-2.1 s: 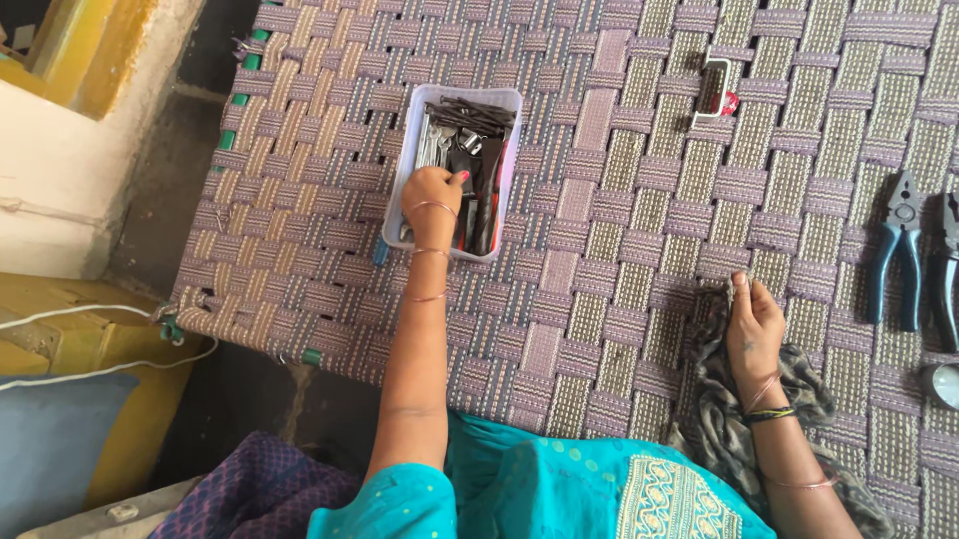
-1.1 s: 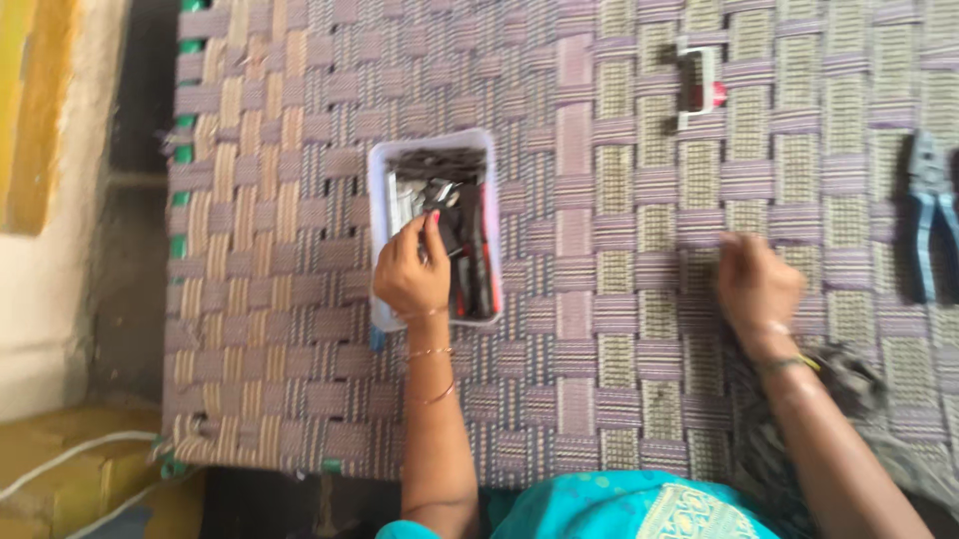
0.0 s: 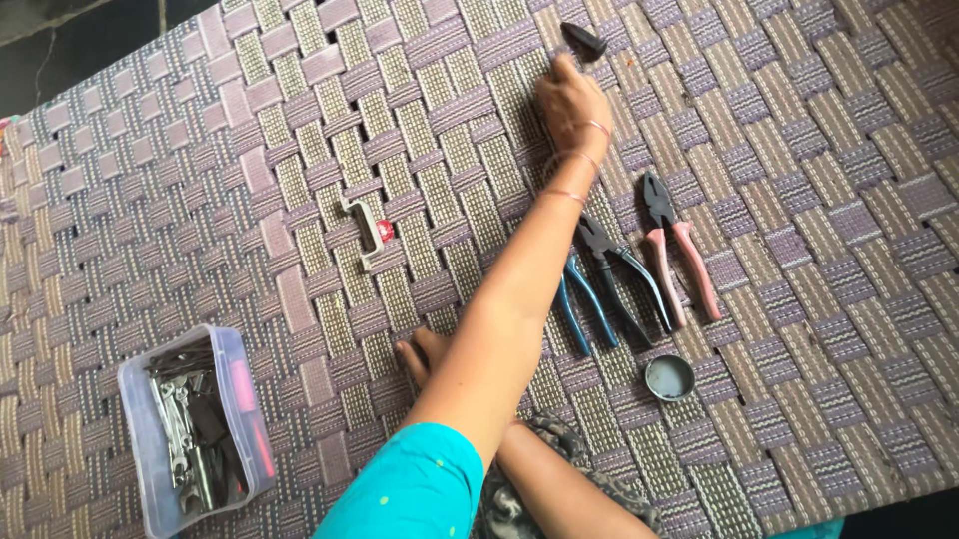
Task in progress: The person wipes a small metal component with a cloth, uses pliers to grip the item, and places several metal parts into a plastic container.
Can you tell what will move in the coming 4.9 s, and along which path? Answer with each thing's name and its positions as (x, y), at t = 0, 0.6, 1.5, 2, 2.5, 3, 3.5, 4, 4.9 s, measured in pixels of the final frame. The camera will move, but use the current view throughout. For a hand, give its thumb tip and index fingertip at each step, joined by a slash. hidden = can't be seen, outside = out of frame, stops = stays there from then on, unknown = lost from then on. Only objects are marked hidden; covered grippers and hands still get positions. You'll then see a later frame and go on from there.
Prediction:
dark patterned cloth: (547, 472) (547, 472) (546, 519) (548, 531) outside outside outside outside outside
dark tapered metal component: (583, 40) (546, 60) (334, 420) (402, 435) (416, 422) (418, 421) (421, 416) (430, 423) (452, 424)
small pointed dark metal piece: hidden (582, 62) (351, 404) (349, 390) stops
left hand: (585, 69)/(563, 55) (576, 79)/(559, 65) (341, 418)/(329, 405) (399, 433)/(396, 424) (423, 428)/(421, 420) (423, 429)/(423, 421) (425, 427)/(426, 419) (438, 440)/(430, 425) (452, 445)/(440, 426)
right hand: (401, 348)/(427, 359) (431, 350)/(443, 340) (476, 349)/(480, 345) (466, 429)/(473, 410) unknown

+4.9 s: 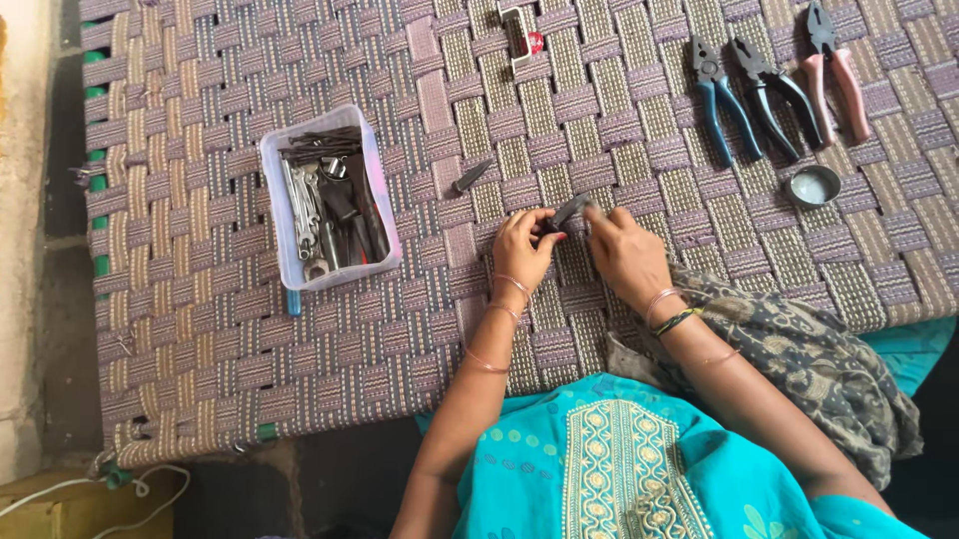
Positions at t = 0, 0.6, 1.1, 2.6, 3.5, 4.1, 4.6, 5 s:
left hand: (561, 235)/(552, 215) (561, 229)/(550, 211) (558, 232)/(543, 214) (559, 239)/(550, 217) (554, 232)/(555, 214) (556, 233)/(559, 203) (557, 225)/(551, 208) (549, 216)/(542, 208)
right hand: (591, 239)/(583, 214) (605, 207)/(599, 183) (583, 232)/(576, 206) (579, 239)/(572, 224) (588, 231)/(579, 212) (586, 228)/(580, 209) stops

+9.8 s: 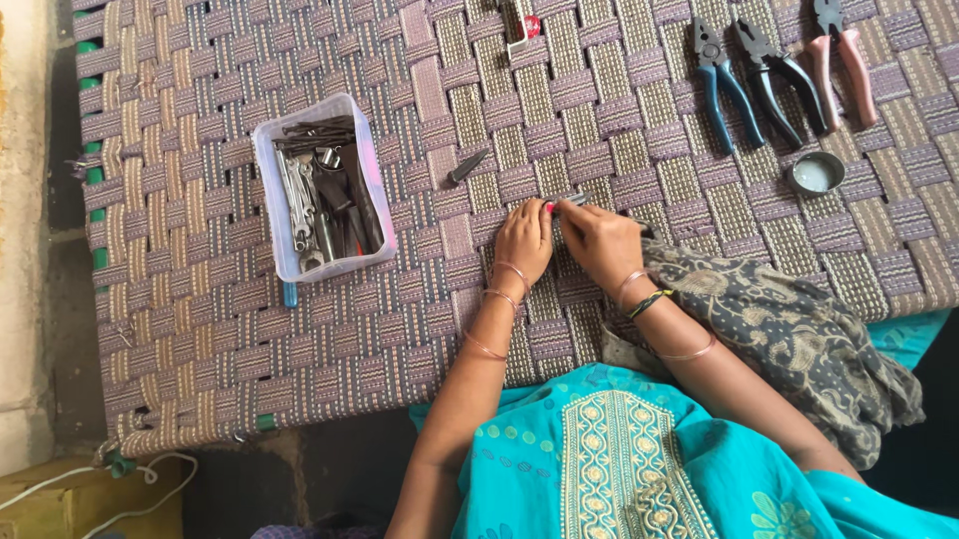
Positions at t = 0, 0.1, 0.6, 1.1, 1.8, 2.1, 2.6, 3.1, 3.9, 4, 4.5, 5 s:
dark patterned cloth: (794, 332) (798, 332) (790, 333) (786, 337) (790, 337) (787, 332) (785, 333) (785, 328) stops
left hand: (547, 206)/(544, 209) (547, 206)/(544, 210) (548, 207)/(543, 210) (547, 207)/(541, 214) (546, 206)/(542, 213) (547, 207)/(542, 215) (549, 204)/(542, 213) (551, 207)/(541, 215) (553, 221)/(546, 206) (558, 221)/(546, 207) (553, 223)/(548, 205) (567, 232)/(550, 206)
right hand: (572, 214)/(569, 200) (578, 213)/(576, 197) (571, 224)/(568, 198) (574, 226)/(571, 203) (581, 217)/(578, 200) (583, 218)/(581, 200) (565, 223)/(560, 203) (578, 219)/(580, 203) (574, 221)/(569, 202) (582, 212)/(580, 194) (573, 224)/(568, 212) (591, 210)/(581, 193)

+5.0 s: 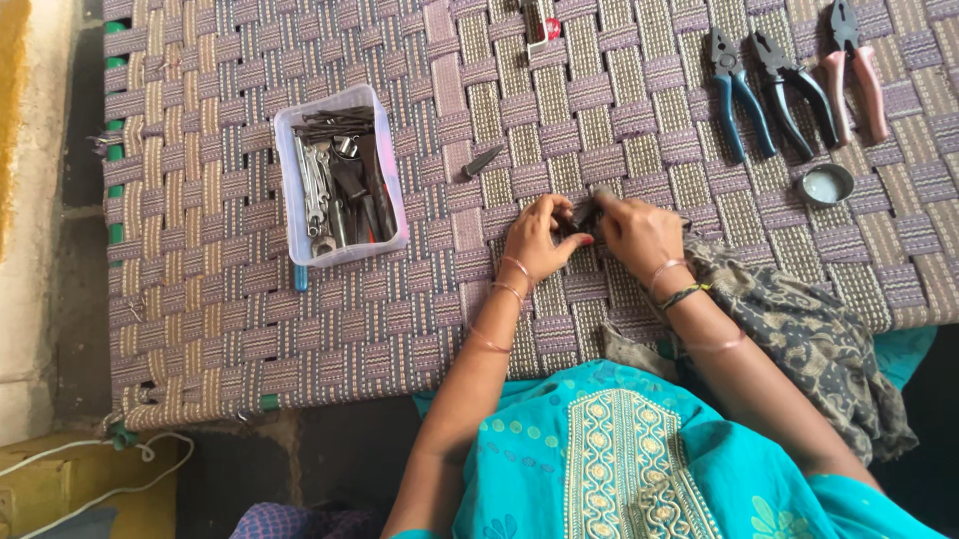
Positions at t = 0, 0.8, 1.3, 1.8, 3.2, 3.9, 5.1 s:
dark patterned cloth: (787, 337) (777, 320) (774, 319) (780, 319) (790, 338) (789, 332) (731, 346)
left hand: (579, 236)/(563, 209) (576, 235)/(565, 220) (572, 234)/(566, 216) (572, 233)/(565, 216) (566, 236)/(564, 218) (567, 235)/(563, 218) (556, 212)/(553, 202)
right hand: (604, 216)/(595, 198) (597, 225)/(586, 206) (590, 228)/(584, 209) (594, 225)/(590, 204) (585, 238)/(581, 217) (585, 235)/(584, 210) (561, 252)/(536, 221)

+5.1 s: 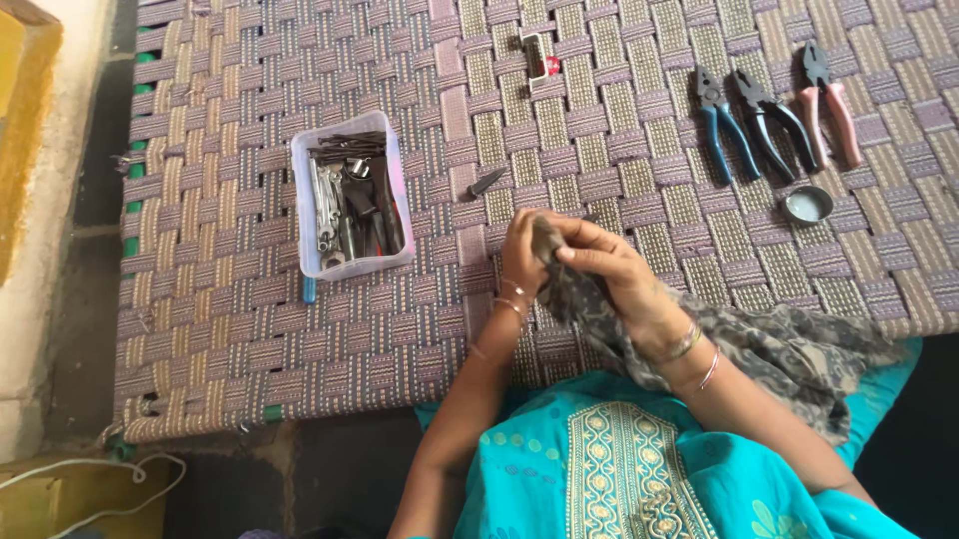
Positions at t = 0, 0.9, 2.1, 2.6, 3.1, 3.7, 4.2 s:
dark patterned cloth: (719, 341) (731, 344) (730, 333) (743, 329) (752, 329) (752, 326) (759, 331)
left hand: (557, 228)/(553, 219) (579, 243)/(582, 235) (580, 245)/(557, 229) (563, 255)/(558, 239) (569, 252)/(558, 237) stops
right hand: (563, 255)/(539, 228) (612, 224)/(601, 220) (695, 218)/(684, 202) (591, 256)/(588, 250) (593, 245)/(595, 241) stops

